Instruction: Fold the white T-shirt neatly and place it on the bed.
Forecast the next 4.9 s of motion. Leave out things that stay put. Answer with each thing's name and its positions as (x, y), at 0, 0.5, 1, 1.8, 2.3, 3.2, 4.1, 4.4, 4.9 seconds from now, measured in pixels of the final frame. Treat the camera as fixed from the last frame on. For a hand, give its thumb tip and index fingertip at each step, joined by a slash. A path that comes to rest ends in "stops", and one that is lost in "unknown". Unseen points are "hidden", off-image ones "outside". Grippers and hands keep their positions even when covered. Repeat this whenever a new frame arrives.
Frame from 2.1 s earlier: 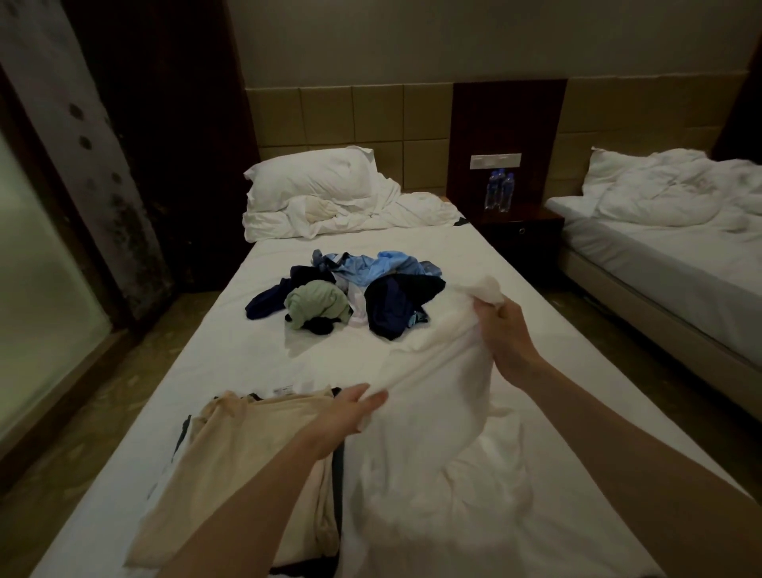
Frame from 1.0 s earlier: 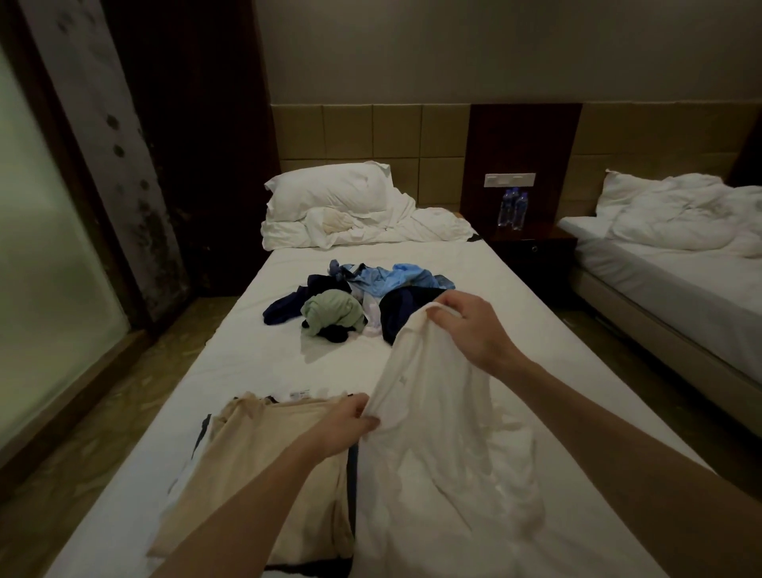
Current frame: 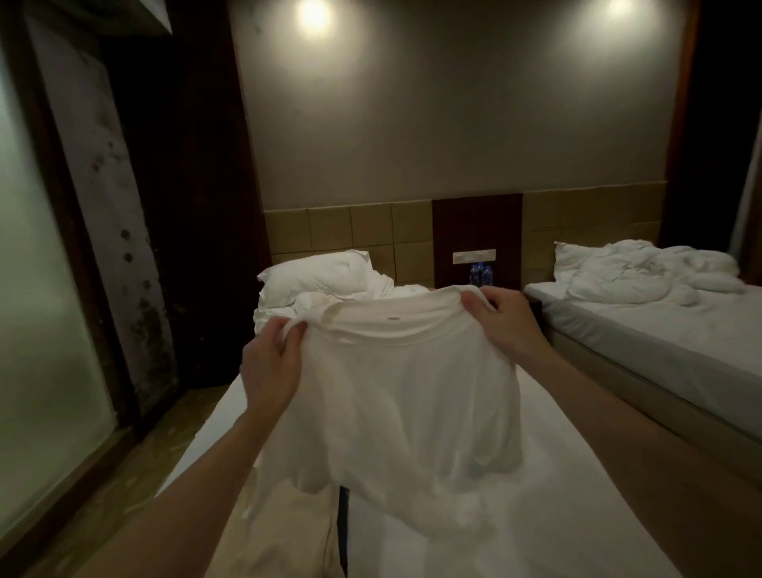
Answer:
white T-shirt: (399, 411) (435, 413) (423, 423) (415, 497) (418, 505) (410, 497) (420, 494) (432, 506) (436, 547)
left hand: (300, 322)/(301, 333) (307, 232)/(297, 249) (348, 313)/(336, 336) (367, 418)/(363, 425) (341, 449)/(323, 450) (356, 479)/(354, 435) (384, 425)/(398, 429) (433, 462)/(431, 440) (376, 558)/(363, 548)
right hand: (461, 290)/(458, 307) (515, 212)/(516, 218) (456, 297)/(474, 312) (432, 415)/(444, 414) (489, 435)/(508, 441) (400, 442)/(417, 450) (441, 448)/(448, 455) (450, 480)/(459, 457) (498, 539)/(510, 530)

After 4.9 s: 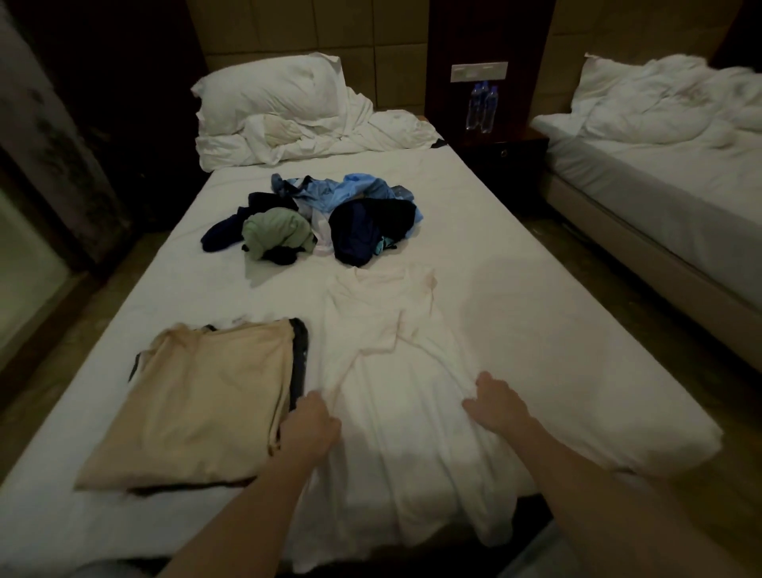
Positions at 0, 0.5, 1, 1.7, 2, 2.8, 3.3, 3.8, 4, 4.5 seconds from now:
white T-shirt: (399, 405) (401, 403) (394, 379) (386, 356) (391, 339) (390, 362) (385, 326) (364, 320) (356, 323) (206, 372)
left hand: (333, 417)/(321, 406) (348, 482)/(325, 436) (347, 533)/(389, 499) (334, 425)/(344, 414) (340, 338)/(339, 336) (342, 281)/(331, 278) (321, 257)/(321, 256) (274, 291)/(271, 277) (238, 287)/(238, 276) outside
right hand: (465, 399)/(479, 389) (471, 465)/(470, 429) (481, 548)/(432, 487) (427, 413)/(421, 401) (432, 323)/(424, 329) (411, 275)/(421, 269) (420, 243)/(418, 245) (423, 258)/(421, 242) (417, 258)/(416, 240) (225, 282)/(233, 262)

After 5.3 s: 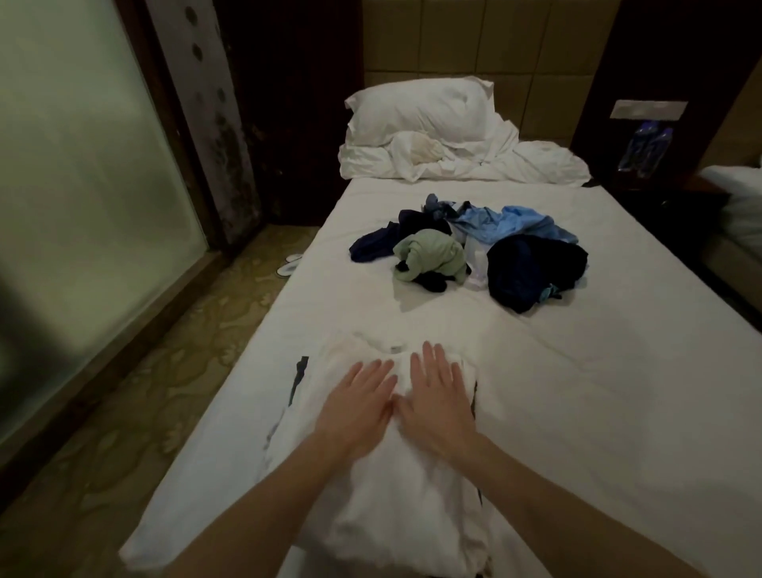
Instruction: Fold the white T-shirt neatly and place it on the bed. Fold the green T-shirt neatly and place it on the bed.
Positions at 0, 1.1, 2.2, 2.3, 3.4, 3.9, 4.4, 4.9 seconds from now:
green T-shirt: (430, 255) (430, 255) (458, 259) (474, 288) (489, 364) (489, 395) (523, 416) (553, 417)
black T-shirt: (431, 281) (431, 281) (480, 278) (484, 327) hidden outside stops
left hand: (392, 395)/(394, 368) (399, 297)/(387, 284) (466, 268)/(473, 268) (480, 253)/(487, 255) (538, 226)/(555, 245) (537, 351)/(492, 239) (565, 274)/(586, 267) (670, 326)/(663, 286)
right hand: (398, 386)/(419, 349) (413, 281)/(402, 260) (508, 245)/(495, 218) (511, 248)/(513, 219) (577, 361)/(598, 368) (575, 259)/(623, 294) (599, 387)/(583, 377) (635, 259)/(605, 262)

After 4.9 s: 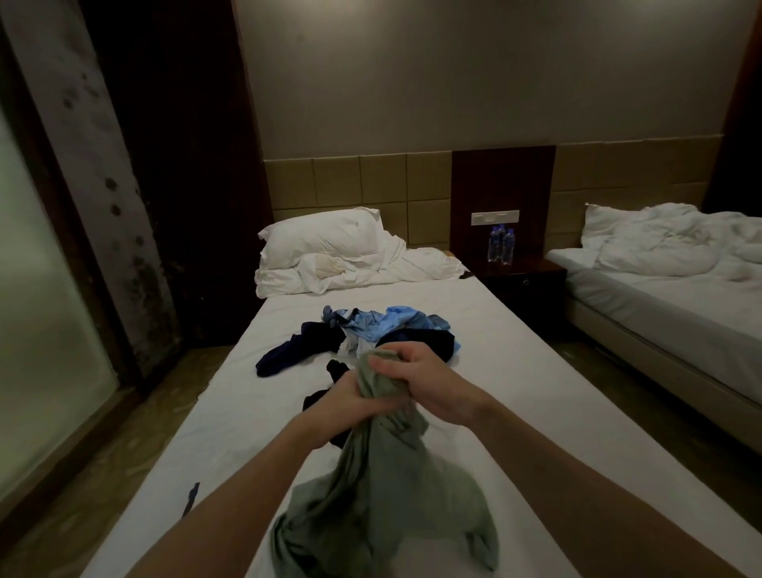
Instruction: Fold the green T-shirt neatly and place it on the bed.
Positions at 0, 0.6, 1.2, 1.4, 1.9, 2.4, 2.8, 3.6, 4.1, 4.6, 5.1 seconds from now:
green T-shirt: (379, 483) (361, 466) (353, 488) (355, 494) (335, 503) (361, 470) (349, 483) (381, 421) (401, 383) (485, 383) (469, 445)
left hand: (403, 397)/(405, 371) (316, 339)/(322, 326) (351, 405)/(354, 380) (344, 392)/(357, 386) (310, 409)/(330, 404) (329, 429)/(341, 419) (382, 390)/(367, 324) (314, 327)/(310, 319) (304, 265)/(299, 278) (242, 104)/(228, 109) (392, 286)/(355, 301)
right hand: (370, 360)/(363, 362) (377, 457)/(382, 459) (352, 390)/(345, 362) (359, 409)/(357, 361) (360, 468)/(334, 447) (438, 364)/(438, 360) (373, 359)/(379, 349) (439, 333)/(438, 329) (514, 227)/(511, 225) outside (553, 251)/(548, 251)

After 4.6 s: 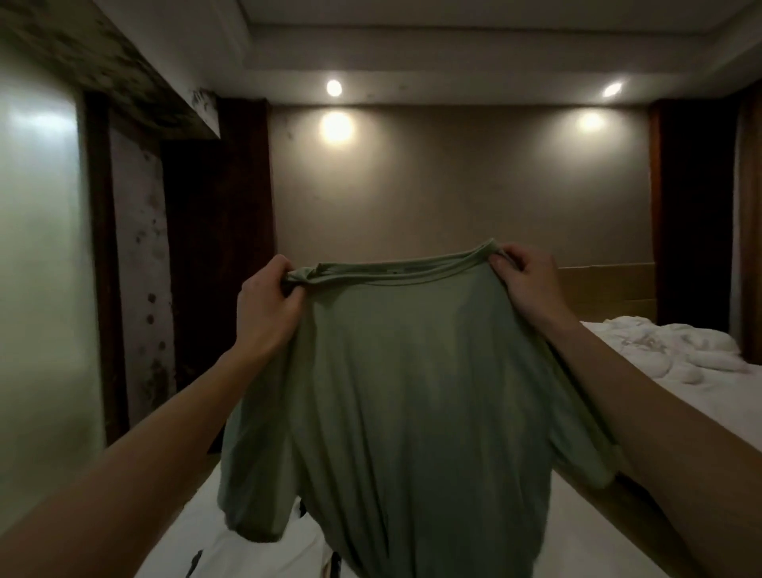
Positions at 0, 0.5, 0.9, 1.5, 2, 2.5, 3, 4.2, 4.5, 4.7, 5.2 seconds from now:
green T-shirt: (411, 411) (420, 473) (421, 542) (425, 564) (429, 565) (412, 561) outside outside outside outside (430, 556)
left hand: (302, 281)/(298, 283) (366, 363)/(343, 375) (387, 456)/(371, 468) (355, 484)/(349, 471) (322, 514)/(314, 523) (365, 476)/(359, 466) (381, 535)/(372, 520) outside outside outside outside
right hand: (491, 257)/(481, 255) (464, 343)/(463, 343) (438, 439)/(439, 442) (463, 480)/(471, 477) (486, 492)/(494, 499) (414, 528)/(420, 524) (471, 536)/(469, 515) outside outside outside outside

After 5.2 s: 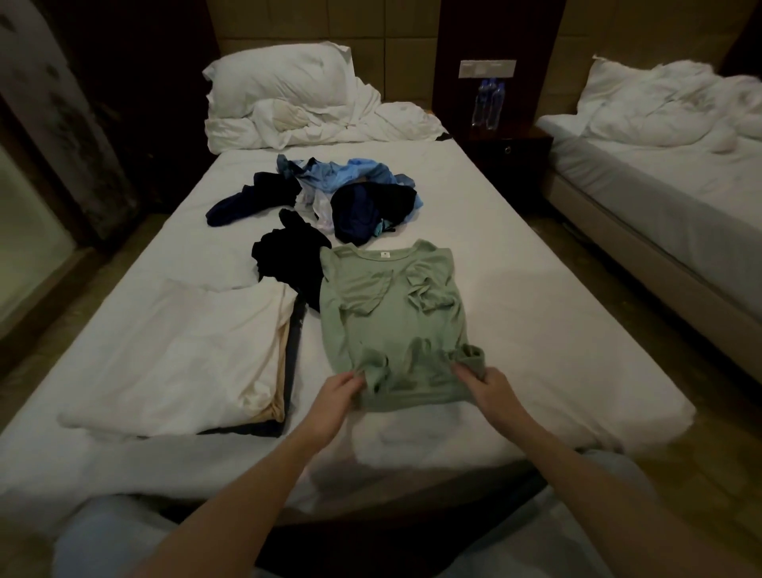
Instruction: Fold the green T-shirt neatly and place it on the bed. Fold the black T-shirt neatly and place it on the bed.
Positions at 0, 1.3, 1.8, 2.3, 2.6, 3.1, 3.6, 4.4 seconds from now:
green T-shirt: (395, 328) (394, 314) (386, 272) (304, 279) (172, 319) (213, 383) (234, 381) (237, 348)
left hand: (366, 376)/(380, 377) (348, 248)/(347, 256) (304, 216)/(310, 205) (136, 175)/(138, 176) outside (115, 284)/(90, 264) (216, 328)/(218, 301) (276, 246)/(272, 247)
right hand: (452, 368)/(452, 386) (424, 243)/(429, 246) (440, 189)/(446, 201) (380, 145)/(375, 155) (231, 193)/(220, 188) (247, 282)/(276, 262) (248, 303)/(256, 275) (323, 239)/(322, 242)

